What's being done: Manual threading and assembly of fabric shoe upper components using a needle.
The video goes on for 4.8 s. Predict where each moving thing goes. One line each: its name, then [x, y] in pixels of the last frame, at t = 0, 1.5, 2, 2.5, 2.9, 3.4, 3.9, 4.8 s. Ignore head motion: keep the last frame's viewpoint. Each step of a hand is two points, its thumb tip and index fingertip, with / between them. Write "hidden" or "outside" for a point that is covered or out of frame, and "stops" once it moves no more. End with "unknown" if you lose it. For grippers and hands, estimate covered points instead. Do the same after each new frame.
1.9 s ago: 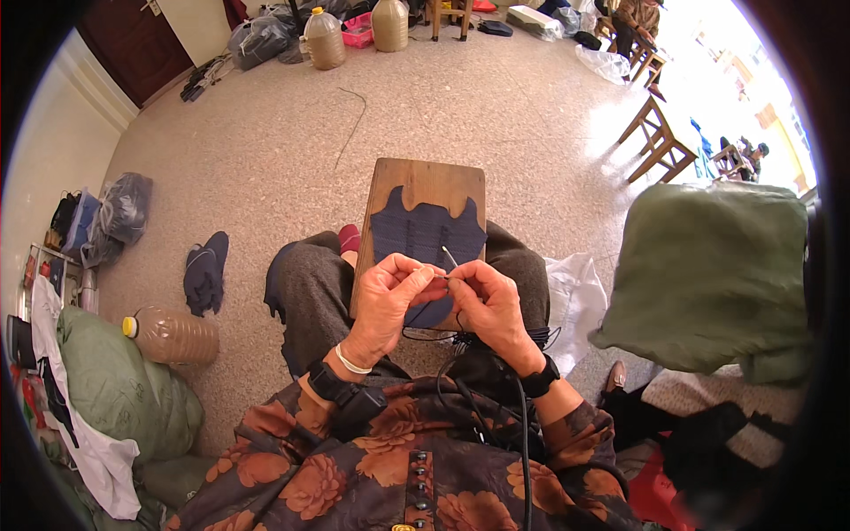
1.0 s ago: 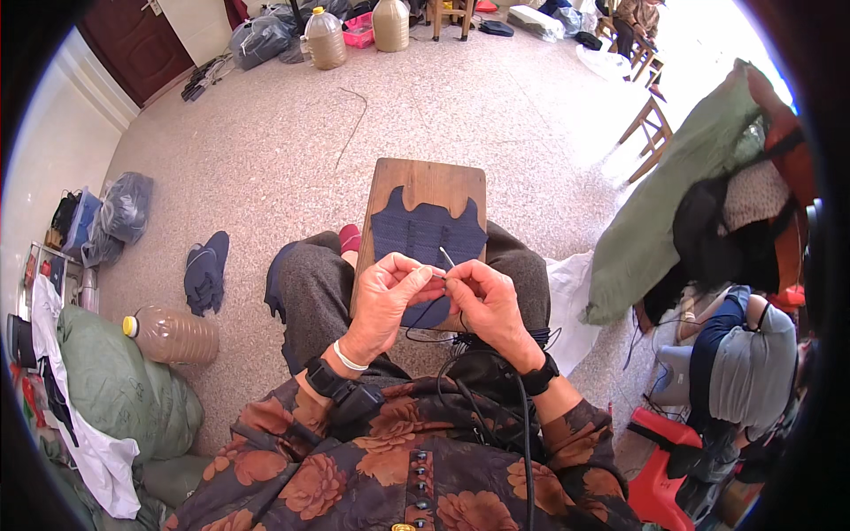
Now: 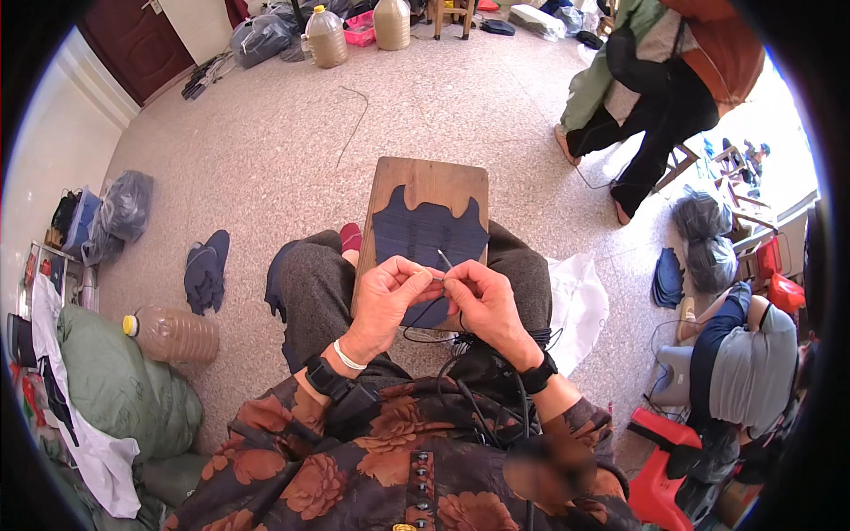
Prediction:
black cord with metal needle tips: [444, 277] [446, 265] [436, 266] [435, 263] [440, 263] [436, 271] [445, 269] [441, 266]
left hand: [424, 271]/[427, 273] [435, 266]/[433, 262] [430, 269]/[430, 262] [431, 268]/[430, 260] [430, 264]/[428, 260] [429, 272]/[426, 264] [437, 268]/[434, 260] [429, 260]/[430, 256]
right hand: [446, 282]/[446, 284] [462, 265]/[465, 267] [449, 268]/[451, 270] [445, 261]/[447, 261] [452, 261]/[455, 262] [449, 274]/[453, 274] [455, 273]/[457, 269] [456, 269]/[455, 263]

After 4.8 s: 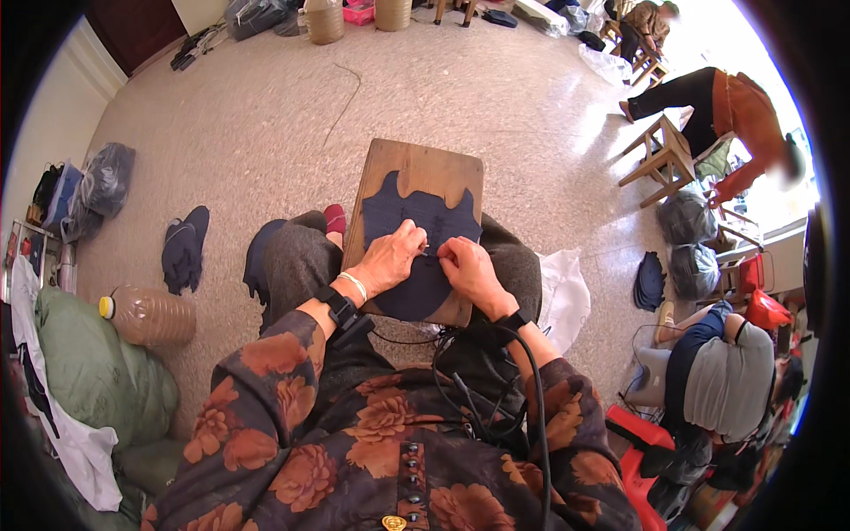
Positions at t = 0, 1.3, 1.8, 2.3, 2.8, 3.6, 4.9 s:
navy fabric shoe upper: [422, 232] [422, 236] [421, 243] [421, 248] stops
left hand: [418, 249]/[420, 245] [411, 250]/[410, 243] [409, 250]/[406, 244] [410, 247]/[409, 241] [409, 242]/[404, 234] [368, 209]/[369, 204] [359, 219]/[362, 212]
right hand: [445, 259]/[444, 253] [445, 267]/[449, 257] [463, 286]/[467, 279] [454, 248]/[451, 229] [455, 252]/[453, 242] [436, 251]/[432, 246] [444, 256]/[441, 254]

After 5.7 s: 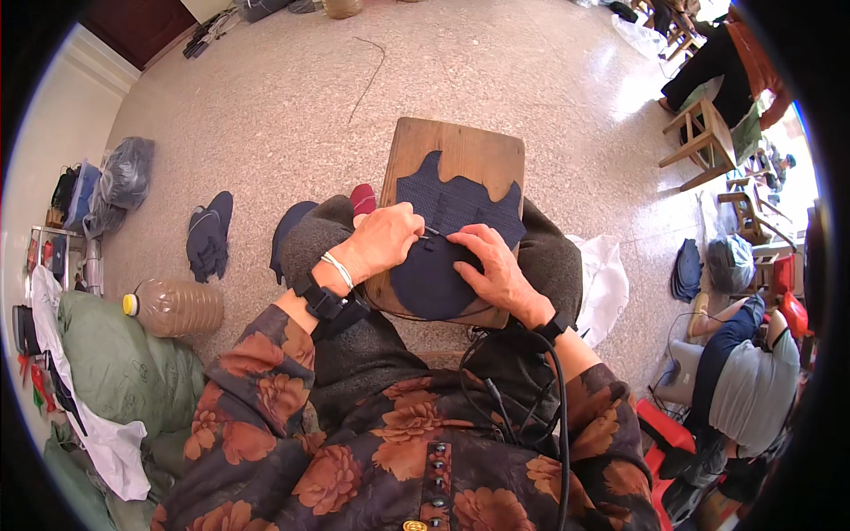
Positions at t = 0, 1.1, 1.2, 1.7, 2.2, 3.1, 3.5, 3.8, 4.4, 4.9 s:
black cord with metal needle tips: [437, 234] [443, 237] [443, 237] [443, 240] [441, 237] [471, 252] [478, 258] [484, 237] [447, 230] [450, 225]
left hand: [409, 235]/[409, 232] [421, 231]/[420, 231] [421, 232]/[420, 232] [424, 232]/[420, 233] [419, 232]/[417, 228] [416, 226]/[423, 225] [462, 262]/[464, 242] [459, 237]/[462, 238] [439, 224]/[442, 230] [442, 225]/[442, 233]
right hand: [459, 267]/[454, 238] [463, 258]/[461, 245] [456, 252]/[459, 244] [465, 239]/[465, 234] [450, 248]/[454, 235] [505, 266]/[511, 264] [492, 262]/[491, 266] [505, 242]/[502, 241] [453, 243]/[462, 239] [461, 238]/[465, 230]

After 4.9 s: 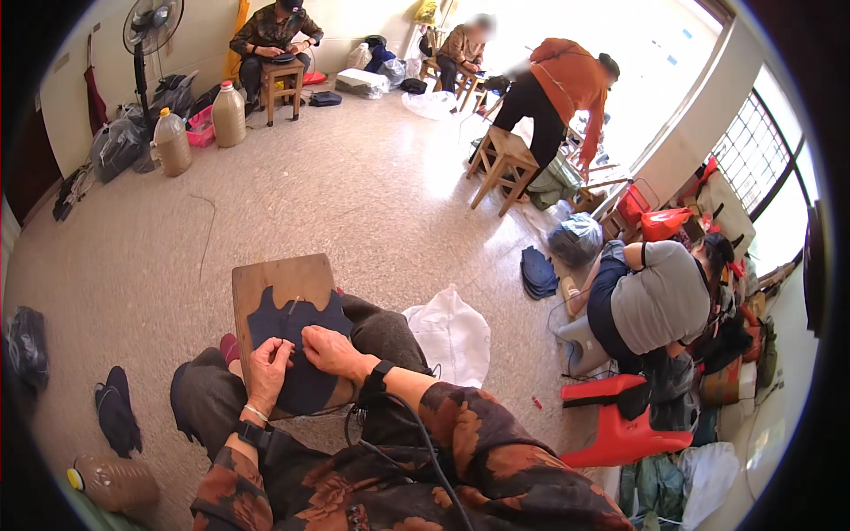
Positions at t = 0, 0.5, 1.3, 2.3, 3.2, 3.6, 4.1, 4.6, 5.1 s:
black cord with metal needle tips: [295, 340] [291, 341] [308, 332] [314, 336] [307, 338] [303, 333] [314, 330] [315, 332] [307, 327]
left hand: [288, 342]/[292, 348] [289, 345]/[292, 350] [300, 334]/[299, 331] [304, 351]/[300, 348] [296, 368]/[291, 352] [300, 379]/[296, 363] [296, 374]/[295, 362] [305, 356]/[298, 351] [300, 348]/[295, 347]
right hand: [308, 346]/[308, 340] [309, 344]/[309, 340] [311, 335]/[311, 342] [313, 340]/[308, 340] [309, 350]/[309, 343] [305, 345]/[308, 341] [316, 315]/[318, 318] [329, 310]/[325, 320] [302, 321]/[303, 333]

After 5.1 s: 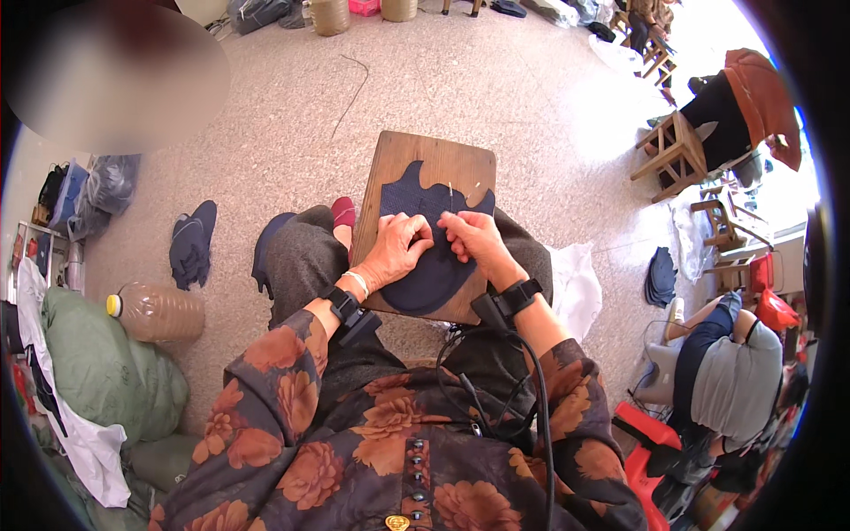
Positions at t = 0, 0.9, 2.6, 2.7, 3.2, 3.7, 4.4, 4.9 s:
navy fabric shoe upper: [432, 232] [432, 234] [438, 235] [437, 235] [448, 241] [450, 242] [444, 245] [443, 238]
black cord with metal needle tips: [448, 223] [441, 229] [451, 244] [463, 222] [525, 212] [496, 215] [464, 233] [447, 246]
left hand: [430, 242]/[426, 239] [400, 301]/[404, 289] [426, 289]/[443, 263] [425, 291]/[445, 264] [424, 293]/[443, 269] [425, 286]/[441, 262] [421, 255]/[427, 238] [421, 258]/[422, 243]
right hand: [445, 214]/[440, 227] [446, 215]/[442, 231] [463, 220]/[454, 235] [464, 213]/[457, 228] [572, 166]/[564, 173] [521, 185]/[512, 194] [488, 227]/[489, 213] [453, 258]/[458, 255]

